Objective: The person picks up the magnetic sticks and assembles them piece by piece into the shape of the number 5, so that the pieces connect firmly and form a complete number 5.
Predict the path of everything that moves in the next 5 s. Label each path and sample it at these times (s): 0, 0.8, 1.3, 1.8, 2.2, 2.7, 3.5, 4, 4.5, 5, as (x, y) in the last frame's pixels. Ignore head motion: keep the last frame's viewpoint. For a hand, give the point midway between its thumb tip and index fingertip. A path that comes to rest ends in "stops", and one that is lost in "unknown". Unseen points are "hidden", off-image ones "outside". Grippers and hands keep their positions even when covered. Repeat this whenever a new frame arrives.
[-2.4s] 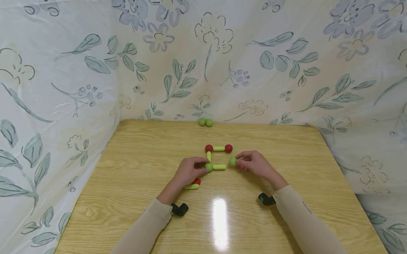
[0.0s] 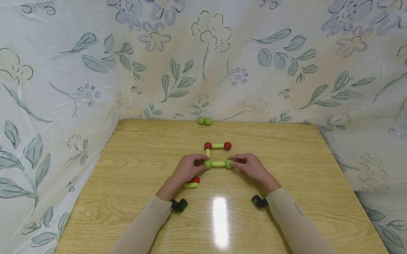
red magnetic stick: (195, 180) (195, 180) (195, 180) (195, 180) (195, 180) (195, 181) (200, 177) (209, 173) (218, 173) (225, 173)
left hand: (210, 164) (210, 159) (210, 158) (209, 157) (200, 163) (195, 178) (198, 178) (207, 175) (217, 174) (224, 174)

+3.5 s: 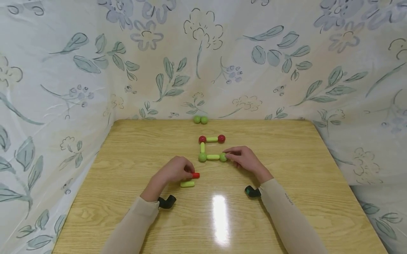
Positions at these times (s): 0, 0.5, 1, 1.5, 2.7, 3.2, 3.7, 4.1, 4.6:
red magnetic stick: (195, 175) (203, 171) (213, 170) (219, 170) (224, 168) stops
left hand: (194, 176) (203, 173) (213, 172) (220, 172) (224, 168) stops

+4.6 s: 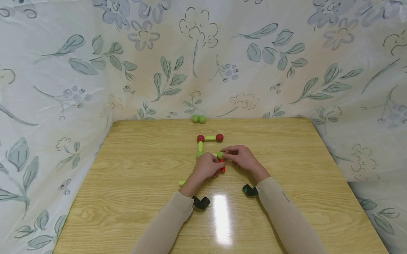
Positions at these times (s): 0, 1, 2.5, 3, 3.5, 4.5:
left hand: (224, 168) (221, 164) (191, 118) (192, 118) stops

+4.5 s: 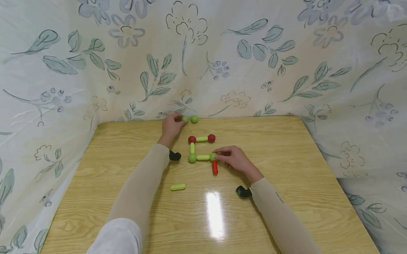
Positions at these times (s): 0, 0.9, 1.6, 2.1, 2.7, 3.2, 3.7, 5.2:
green magnetic ball: (186, 119) (182, 122) (183, 127) (187, 135) (188, 145) (195, 154) (202, 163) (216, 178)
left hand: (185, 118) (181, 121) (183, 128) (186, 135) (187, 146) (195, 155) (202, 164) (218, 179)

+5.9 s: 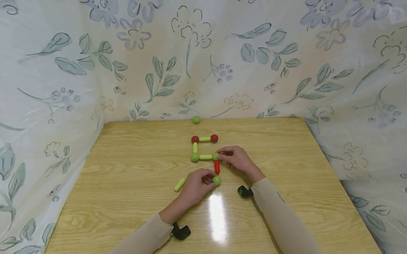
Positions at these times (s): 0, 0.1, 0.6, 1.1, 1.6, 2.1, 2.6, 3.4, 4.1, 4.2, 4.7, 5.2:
left hand: (218, 181) (218, 181) (218, 180) (219, 178) (218, 178) (209, 176) (191, 173) (182, 183) (182, 184) (182, 184) (182, 184) (185, 181)
right hand: (217, 155) (217, 155) (217, 156) (217, 155) (217, 154) (223, 151) (226, 167) (221, 177) stops

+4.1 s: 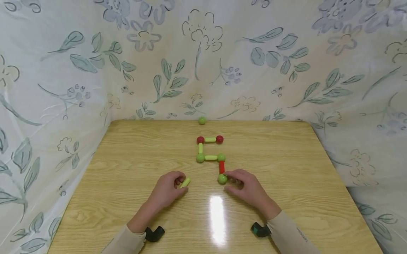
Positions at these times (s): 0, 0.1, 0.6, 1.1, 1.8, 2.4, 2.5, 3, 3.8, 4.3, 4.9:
yellow-green magnetic stick: (184, 184) (185, 184) (185, 184) (187, 181) (196, 177) (202, 177) (204, 177) (208, 180) stops
left hand: (187, 185) (187, 185) (187, 185) (190, 183) (199, 179) (206, 179) (208, 179) (212, 181) (214, 181) (214, 180) (211, 176)

